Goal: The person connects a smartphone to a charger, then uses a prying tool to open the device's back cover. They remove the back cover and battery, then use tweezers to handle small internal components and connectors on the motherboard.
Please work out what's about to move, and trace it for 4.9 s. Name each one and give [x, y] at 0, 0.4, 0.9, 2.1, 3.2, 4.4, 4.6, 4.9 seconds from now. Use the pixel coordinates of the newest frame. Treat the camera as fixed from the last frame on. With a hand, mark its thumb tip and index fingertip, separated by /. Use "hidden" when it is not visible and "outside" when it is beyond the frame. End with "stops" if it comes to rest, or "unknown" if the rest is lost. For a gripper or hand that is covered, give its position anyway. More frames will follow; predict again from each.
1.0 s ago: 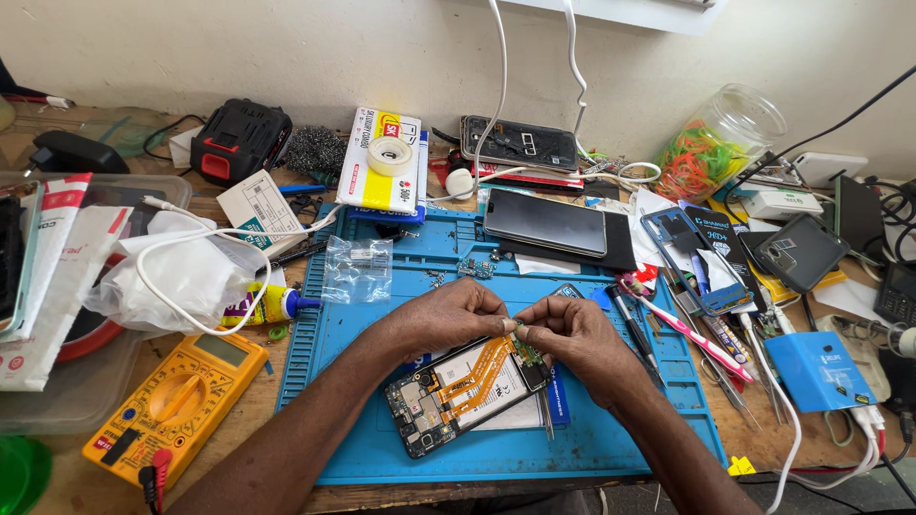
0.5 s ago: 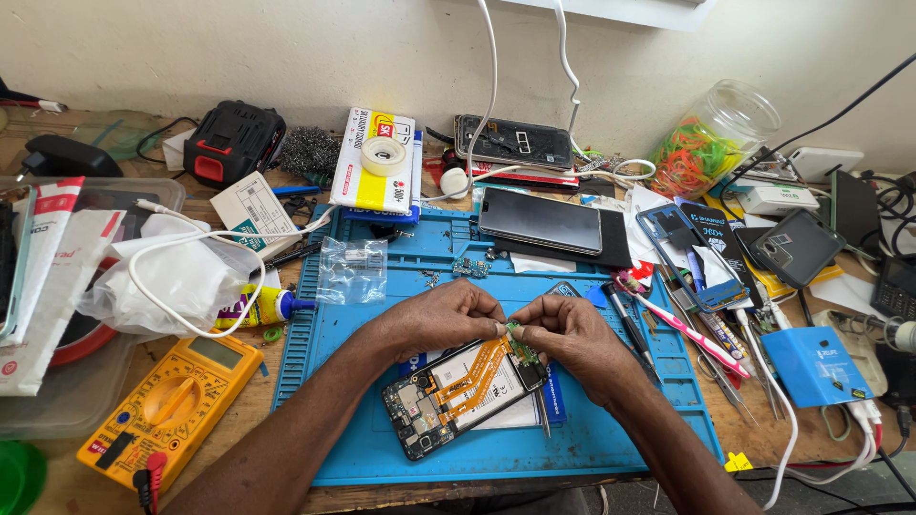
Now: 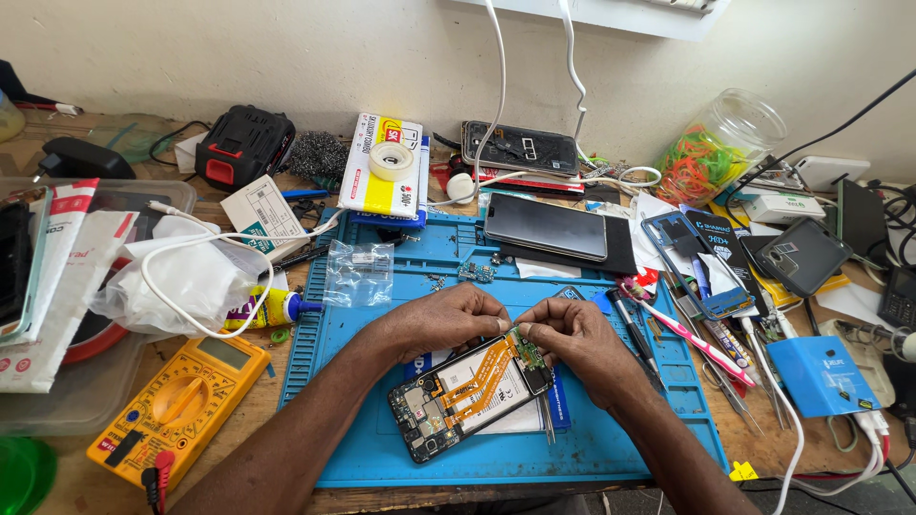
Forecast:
opened smartphone with orange flex cables: [471, 395] [471, 395] [485, 378] [486, 369] [479, 379] [490, 377] [489, 377] [484, 370]
left hand: [508, 326]/[508, 345] [508, 328]/[508, 344] [497, 337]/[491, 338] [498, 344]/[504, 335] [494, 352]/[499, 341] [486, 365]/[510, 302] [485, 365]/[508, 303] [481, 357]/[501, 299]
right hand: [522, 331]/[517, 330] [518, 332]/[515, 333] [549, 328]/[541, 328] [593, 359]/[583, 340] [520, 352]/[522, 348] [540, 359]/[537, 357] [549, 363]/[535, 359] [557, 357]/[534, 342]

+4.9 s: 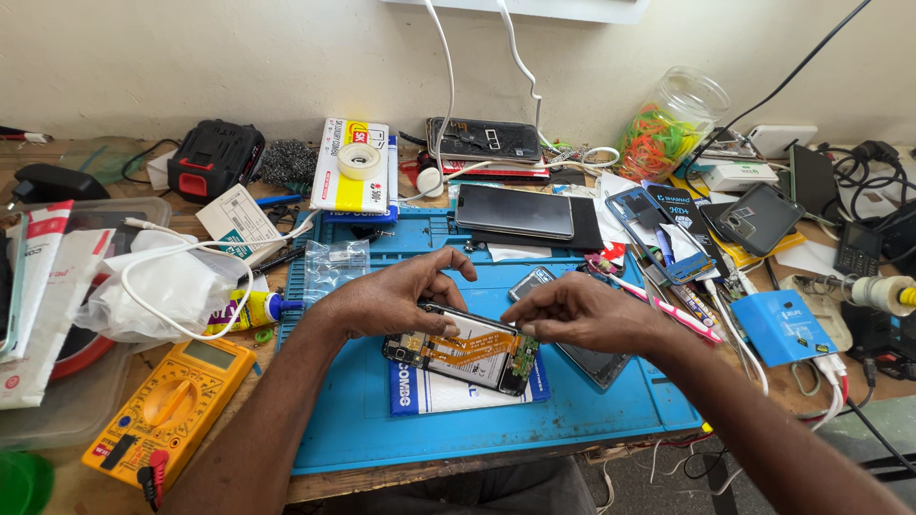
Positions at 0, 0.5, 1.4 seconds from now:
opened smartphone with orange flex cables: [461, 351] [460, 344] [462, 369]
left hand: [455, 337]/[472, 282] [458, 334]/[477, 295] [495, 327]/[485, 330]

